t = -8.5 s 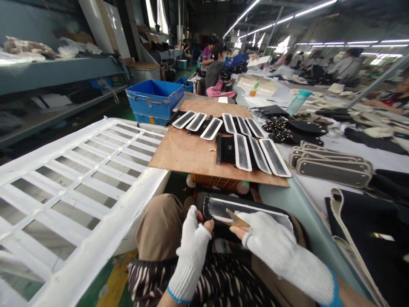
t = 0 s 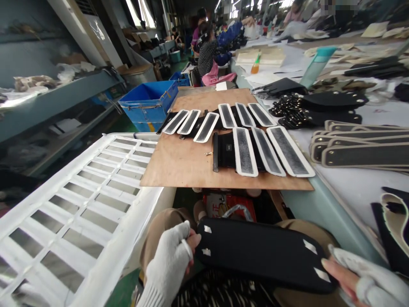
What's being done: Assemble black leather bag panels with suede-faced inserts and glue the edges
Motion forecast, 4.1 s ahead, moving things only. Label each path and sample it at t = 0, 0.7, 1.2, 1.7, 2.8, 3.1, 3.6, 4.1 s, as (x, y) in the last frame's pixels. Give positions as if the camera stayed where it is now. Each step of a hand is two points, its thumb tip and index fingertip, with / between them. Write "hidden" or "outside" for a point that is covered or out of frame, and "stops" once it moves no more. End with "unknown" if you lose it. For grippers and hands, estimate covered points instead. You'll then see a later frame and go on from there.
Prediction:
black oblong leather bag panel: (263, 253) (251, 251) (255, 252) (255, 253) (261, 254) (261, 254) (257, 252) (258, 251)
left hand: (200, 234)/(196, 243) (197, 234)/(192, 239) (270, 267)/(279, 246) (277, 271)/(285, 252) (253, 240)/(249, 232) (215, 228)/(217, 217) (208, 225)/(211, 218) (205, 226)/(201, 209)

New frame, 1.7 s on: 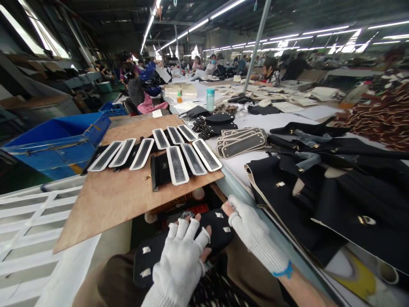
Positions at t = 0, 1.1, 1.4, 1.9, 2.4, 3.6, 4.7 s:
left hand: (205, 248)/(210, 230) (181, 234)/(178, 229) (141, 241)/(147, 232) (143, 246)/(150, 237) (141, 249)/(141, 236) (143, 250)/(142, 243) (139, 242)/(146, 241)
right hand: (226, 207)/(227, 213) (215, 207)/(216, 209) (216, 206)/(215, 211) (216, 205)/(216, 212) (216, 205)/(217, 208) (139, 238)/(145, 236) (200, 204)/(203, 208)

